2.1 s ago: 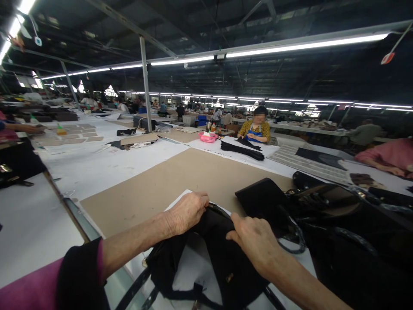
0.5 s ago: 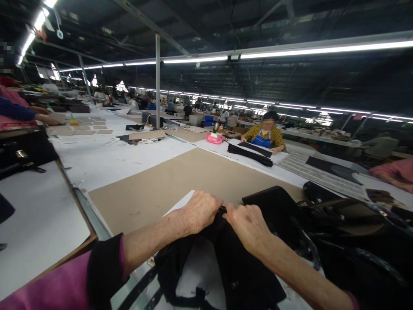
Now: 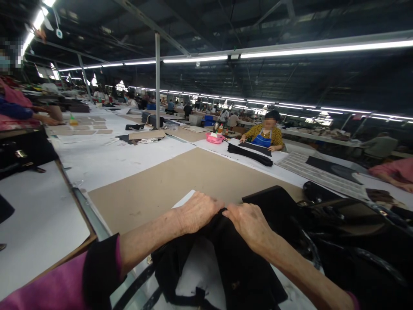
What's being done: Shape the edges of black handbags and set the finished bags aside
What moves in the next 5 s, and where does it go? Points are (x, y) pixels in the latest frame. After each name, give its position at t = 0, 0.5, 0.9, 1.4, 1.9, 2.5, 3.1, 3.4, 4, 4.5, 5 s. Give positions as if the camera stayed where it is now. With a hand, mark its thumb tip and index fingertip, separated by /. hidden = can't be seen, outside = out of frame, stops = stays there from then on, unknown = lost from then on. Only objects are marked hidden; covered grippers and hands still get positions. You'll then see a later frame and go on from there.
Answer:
black handbag shell: (212, 250) (212, 246) (212, 245) (211, 244) (217, 246) (219, 255) (221, 255) (221, 255) (224, 257) (225, 259) (230, 262)
left hand: (213, 213)/(216, 212) (208, 220)/(212, 207) (211, 209)/(208, 212) (212, 207)/(210, 212) (179, 265)/(181, 219) (176, 248)/(185, 233) (177, 227)/(182, 231) (180, 219)/(188, 222) (189, 223)/(204, 223) (203, 223)/(206, 223) (221, 224)/(222, 225)
right hand: (224, 211)/(230, 217) (226, 218)/(225, 213) (221, 210)/(226, 214) (220, 207)/(227, 213) (210, 211)/(214, 212) (236, 225)/(237, 230) (236, 227)/(242, 238) (237, 231)/(245, 243) stops

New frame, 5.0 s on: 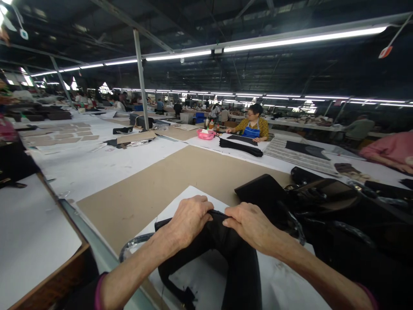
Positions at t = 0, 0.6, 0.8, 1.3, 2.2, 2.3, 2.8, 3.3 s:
black handbag shell: (219, 250) (219, 251) (218, 251) (219, 250) (212, 247) (212, 245) (208, 245) (208, 250)
left hand: (210, 216)/(212, 217) (208, 212)/(210, 215) (208, 214)/(211, 217) (208, 211)/(213, 214) (178, 225)/(183, 230) (180, 223)/(184, 229) (178, 216)/(180, 227) (165, 235)/(168, 224)
right hand: (226, 220)/(234, 228) (222, 223)/(230, 224) (222, 218)/(228, 225) (219, 212)/(216, 215) (206, 210)/(205, 216) (202, 208)/(209, 219) (190, 214)/(195, 219) (190, 214)/(192, 223)

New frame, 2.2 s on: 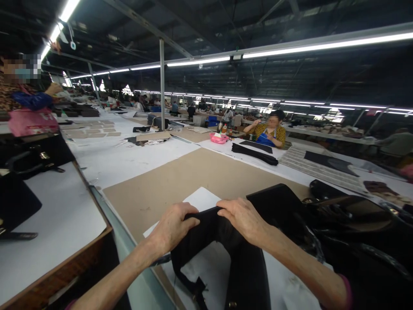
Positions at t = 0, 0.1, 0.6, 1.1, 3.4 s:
left hand: (196, 221)/(199, 226) (197, 218)/(200, 225) (196, 212)/(197, 223) (184, 227)/(186, 218) unknown
right hand: (222, 211)/(220, 216) (218, 208)/(224, 219) (206, 212)/(210, 218) (207, 212)/(208, 221) unknown

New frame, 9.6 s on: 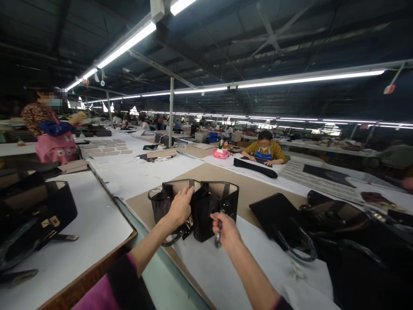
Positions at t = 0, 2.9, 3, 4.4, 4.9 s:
black handbag shell with tan interior: (172, 208) (181, 205) stops
black handbag shell with gold clasps: (216, 208) (238, 243) (238, 243) (240, 250) (237, 253)
right hand: (216, 208)/(212, 212) (282, 263)/(280, 254) (278, 260)/(279, 248) (263, 237)/(259, 228) unknown

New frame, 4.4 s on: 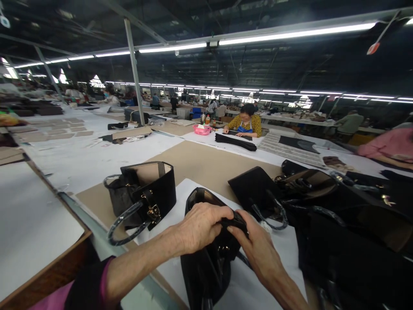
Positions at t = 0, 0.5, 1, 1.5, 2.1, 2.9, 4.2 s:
black handbag shell with gold clasps: (210, 250) (205, 254) (201, 259) (210, 243) (210, 240) (209, 237) (211, 235)

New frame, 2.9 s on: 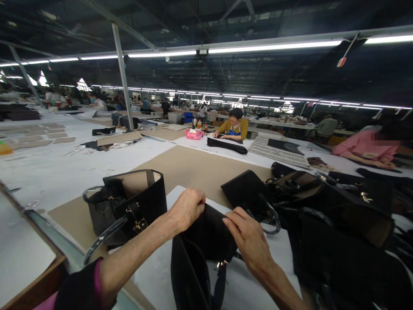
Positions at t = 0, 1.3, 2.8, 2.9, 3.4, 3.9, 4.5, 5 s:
black handbag shell with gold clasps: (201, 250) (203, 248) (200, 251) (202, 253) (220, 264) (204, 264) (199, 263) (198, 261)
left hand: (200, 207)/(202, 210) (196, 215)/(201, 210) (201, 204)/(203, 207) (200, 205)/(204, 207) (191, 307)/(185, 245) (169, 258)/(173, 256) (168, 255)/(173, 250) (170, 254)/(169, 256)
right hand: (228, 217)/(222, 221) (219, 212)/(220, 218) (206, 205)/(211, 210) (201, 210)/(203, 205) (217, 214)/(220, 218) (236, 228)/(237, 232) (225, 227)/(217, 224) (221, 221)/(218, 227)

